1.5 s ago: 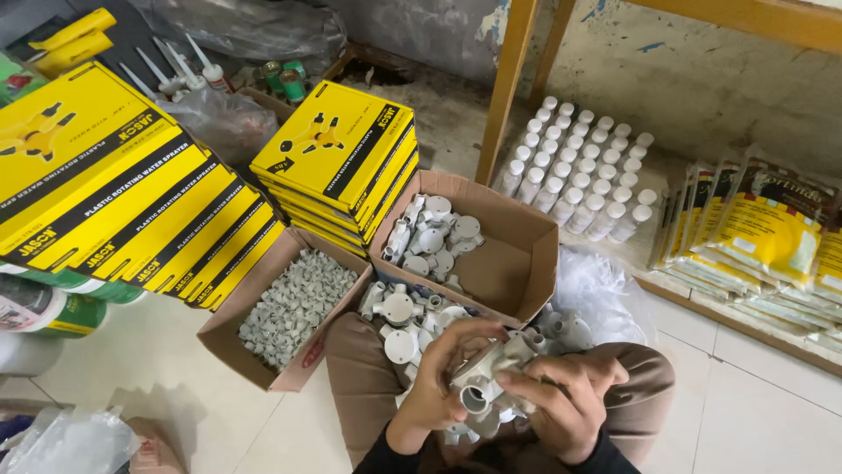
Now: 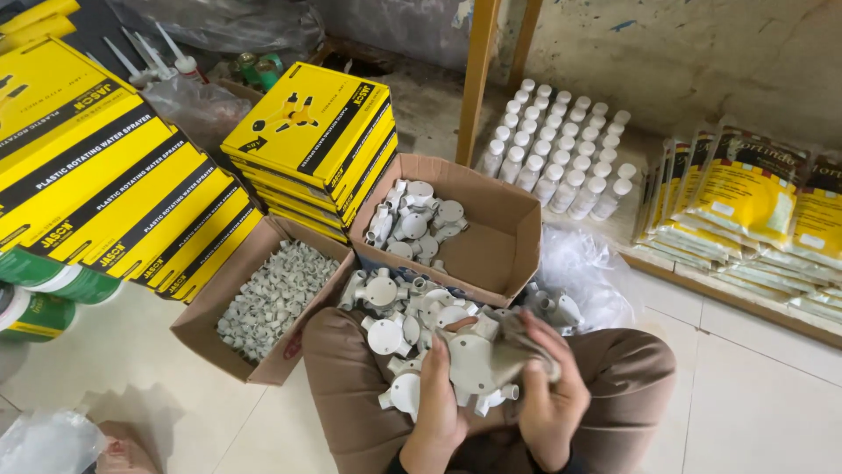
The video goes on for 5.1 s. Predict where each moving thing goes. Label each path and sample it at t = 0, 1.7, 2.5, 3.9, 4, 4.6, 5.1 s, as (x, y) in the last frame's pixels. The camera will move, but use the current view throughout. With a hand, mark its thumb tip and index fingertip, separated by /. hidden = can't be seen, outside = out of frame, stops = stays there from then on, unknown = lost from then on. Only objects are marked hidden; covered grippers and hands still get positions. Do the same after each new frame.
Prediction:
white round plastic junction box: (474, 362) (471, 304) (463, 328) (460, 336) (457, 330) (447, 329) (458, 335)
beige wiping cloth: (522, 348) (484, 342) (487, 323) (482, 328) (487, 344) (465, 402) (495, 381)
left hand: (437, 337)/(470, 322) (473, 337)/(462, 305) (434, 329)/(460, 289) (419, 328)/(431, 294) (411, 319)/(417, 284) (421, 327)/(413, 305) (458, 352)/(446, 316)
right hand: (530, 361)/(527, 328) (474, 396)/(465, 363) (490, 383)/(479, 345) (496, 352)/(492, 321) (510, 357)/(509, 327) (482, 348)/(479, 348) (501, 334)/(502, 339)

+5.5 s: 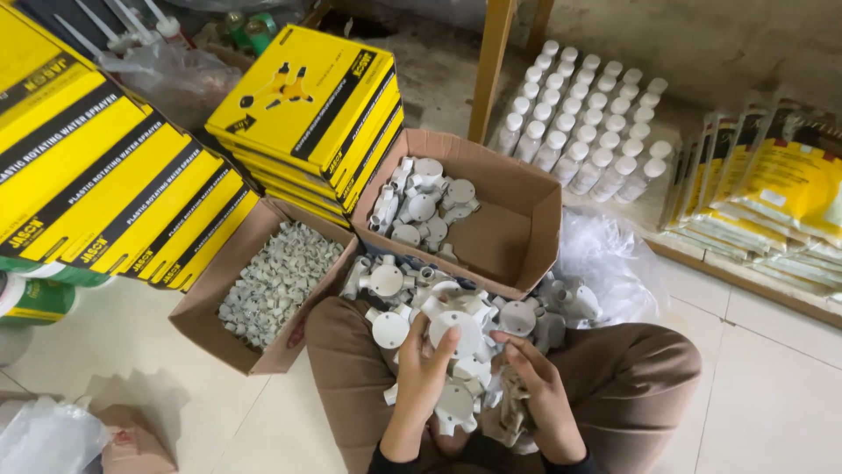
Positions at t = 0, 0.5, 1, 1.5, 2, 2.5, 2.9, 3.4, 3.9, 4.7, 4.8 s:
white round plastic junction box: (454, 333) (463, 356) (472, 361) hidden hidden hidden hidden hidden hidden hidden hidden
white round plastic junction box: (460, 192) (460, 192) (460, 192) (466, 201) (466, 198) (484, 236) (493, 329) (484, 350) (485, 345) (485, 342) (485, 355)
beige wiping cloth: (510, 406) (488, 434) (535, 341) (492, 221) (478, 234) (538, 271) (549, 345) (509, 400) (503, 394) (515, 376) (532, 362)
left hand: (454, 327)/(451, 315) (463, 353)/(441, 333) (440, 280)/(434, 260) (451, 198)/(451, 206) (458, 199)/(446, 204) (461, 219)/(496, 183) (477, 338)/(486, 277) (444, 379)/(473, 313) (455, 379)/(457, 288) (459, 370)/(491, 289) (454, 383)/(486, 294)
right hand: (509, 343)/(489, 333) (477, 386)/(472, 373) (531, 292)/(533, 292) (481, 184)/(477, 186) (473, 205)/(478, 213) (509, 267)/(512, 250) (560, 356)/(560, 340) (492, 407)/(488, 389) (487, 432)/(486, 393) (502, 355)/(505, 351) (522, 337)/(528, 333)

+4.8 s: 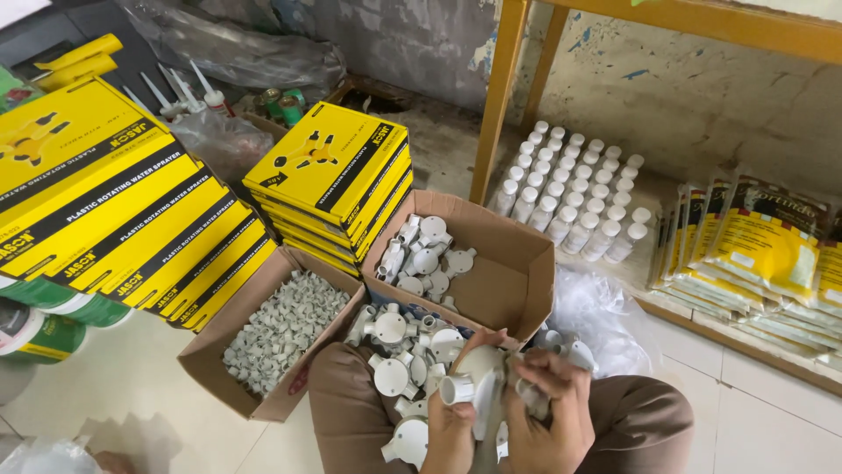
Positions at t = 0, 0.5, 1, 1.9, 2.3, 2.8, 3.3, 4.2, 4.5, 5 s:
white round plastic junction box: (482, 386) (480, 378) (485, 375) (479, 376) (465, 375) (466, 377) (476, 383) (474, 392) (470, 379) (461, 376)
beige wiping cloth: (524, 392) (509, 394) (498, 403) (513, 389) (494, 406) (475, 415) (486, 407) (522, 403) (479, 418) (518, 434)
left hand: (454, 405)/(483, 333) (458, 398)/(480, 336) (481, 381)/(495, 343) (444, 387)/(476, 331) (422, 387)/(460, 328) (415, 391)/(447, 331) (438, 405)/(474, 348) (428, 408)/(469, 343) (424, 394)/(464, 358) (455, 389)/(446, 356)
right hand: (514, 371)/(519, 365) (491, 389)/(493, 384) (483, 380)/(476, 386) (494, 371)/(501, 367) (492, 383)/(491, 379) (471, 403)/(471, 407) (431, 397)/(463, 412) (505, 379)/(511, 382) (446, 417)/(460, 417) (563, 453)/(572, 433)

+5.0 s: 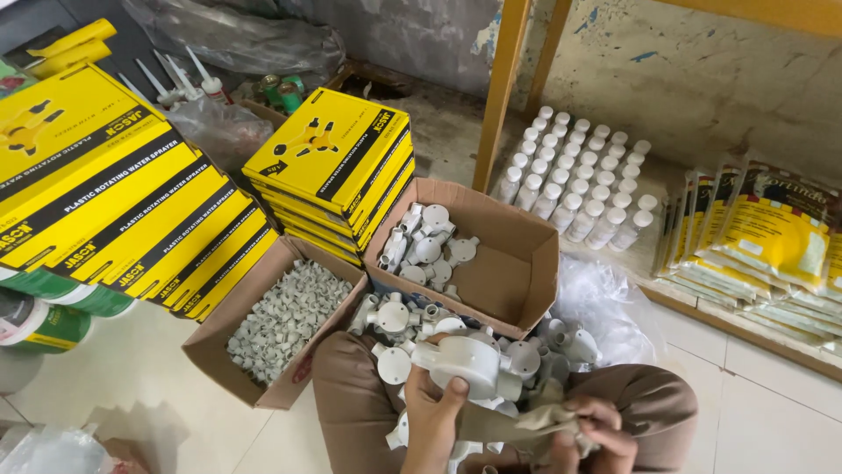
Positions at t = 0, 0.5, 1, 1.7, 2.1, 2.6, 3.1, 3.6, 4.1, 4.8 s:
white round plastic junction box: (466, 366) (487, 394) (490, 380) (473, 371) (485, 376) (470, 369) (482, 367) (465, 368) (458, 375) (458, 379)
beige wiping cloth: (524, 424) (527, 407) (509, 385) (510, 393) (508, 386) (496, 406) (483, 401) (482, 413) (498, 408) (491, 412)
left hand: (460, 379)/(450, 345) (488, 401)/(494, 337) (496, 397)/(487, 333) (471, 364)/(465, 313) (490, 391)/(485, 327) (451, 361)/(444, 318) (463, 367)/(484, 322) (431, 366)/(451, 322) (429, 368)/(450, 333) (429, 367)/(448, 339)
right hand: (569, 443)/(579, 423) (521, 392)/(509, 397) (516, 375)/(494, 364) (515, 382)/(507, 390) (506, 374)/(500, 371) (506, 400)/(504, 412) (492, 399)/(491, 399) (480, 404)/(480, 393) (488, 388)/(488, 373) (484, 404)/(481, 384)

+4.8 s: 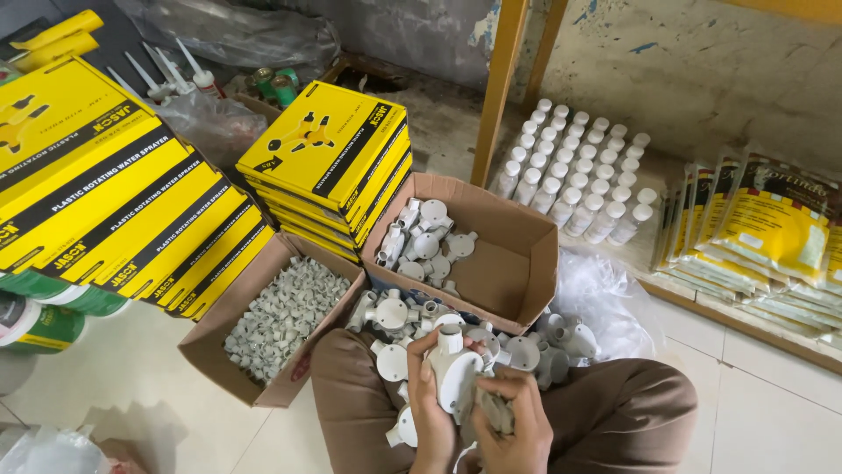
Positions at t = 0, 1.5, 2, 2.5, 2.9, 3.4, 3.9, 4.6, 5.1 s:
white round plastic junction box: (457, 375) (458, 369) (447, 376) (457, 389) (457, 383) (455, 379) (451, 383) (438, 378) (470, 369)
beige wiping cloth: (491, 408) (477, 407) (480, 407) (499, 403) (472, 430) (472, 429) (493, 418) (482, 418) (535, 389)
left hand: (428, 364)/(446, 335) (433, 360)/(454, 339) (409, 367)/(433, 341) (420, 374)/(449, 350) (418, 368)/(443, 352) (413, 366)/(439, 340) (411, 368)/(437, 342) (406, 385)/(423, 336) (482, 384)/(466, 348)
right hand: (483, 400)/(480, 380) (477, 393)/(460, 390) (490, 396)/(478, 381) (490, 384)/(486, 370) (466, 408)/(453, 400) (460, 406)/(458, 395) (479, 399)/(480, 384) (474, 399)/(473, 389) (517, 366)/(528, 375)

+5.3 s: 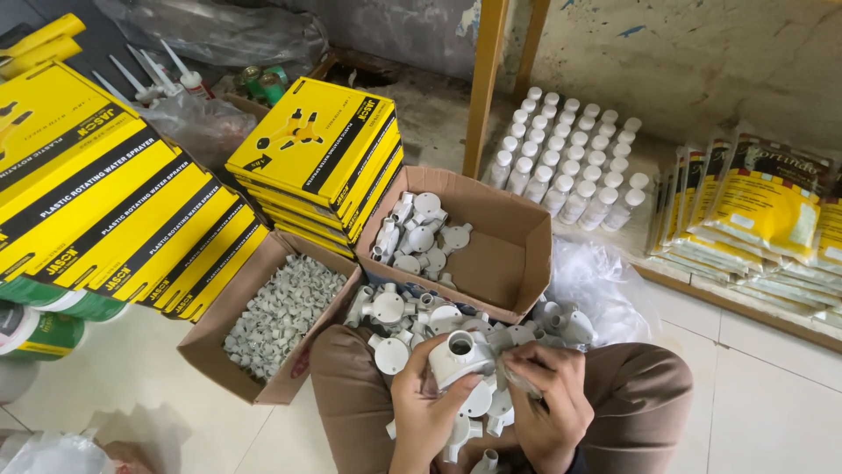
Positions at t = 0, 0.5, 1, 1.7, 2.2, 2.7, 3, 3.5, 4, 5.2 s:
white round plastic junction box: (463, 363) (479, 386) (454, 349) (454, 348) (453, 366) (461, 350) (454, 357) (451, 348) (504, 366) hidden
beige wiping cloth: (520, 375) (525, 363) (522, 379) (476, 403) (487, 412) (519, 355) (518, 354) (473, 398) (533, 439) (499, 269)
left hand: (476, 376)/(455, 341) (481, 398)/(478, 361) (437, 342)/(435, 328) (436, 363)/(425, 324) (444, 358)/(441, 346) (420, 363)/(443, 316) (422, 366)/(448, 323) (416, 356)/(431, 314) (512, 373)/(508, 339) (455, 239)/(458, 233)
right hand: (506, 358)/(511, 360) (507, 350)/(507, 340) (559, 364)/(567, 357) (482, 365)/(485, 365) (490, 351)/(482, 339) (515, 359)/(528, 351) (541, 366)/(546, 348) (492, 404)/(475, 388) (541, 411)/(527, 408) (491, 225)/(482, 220)

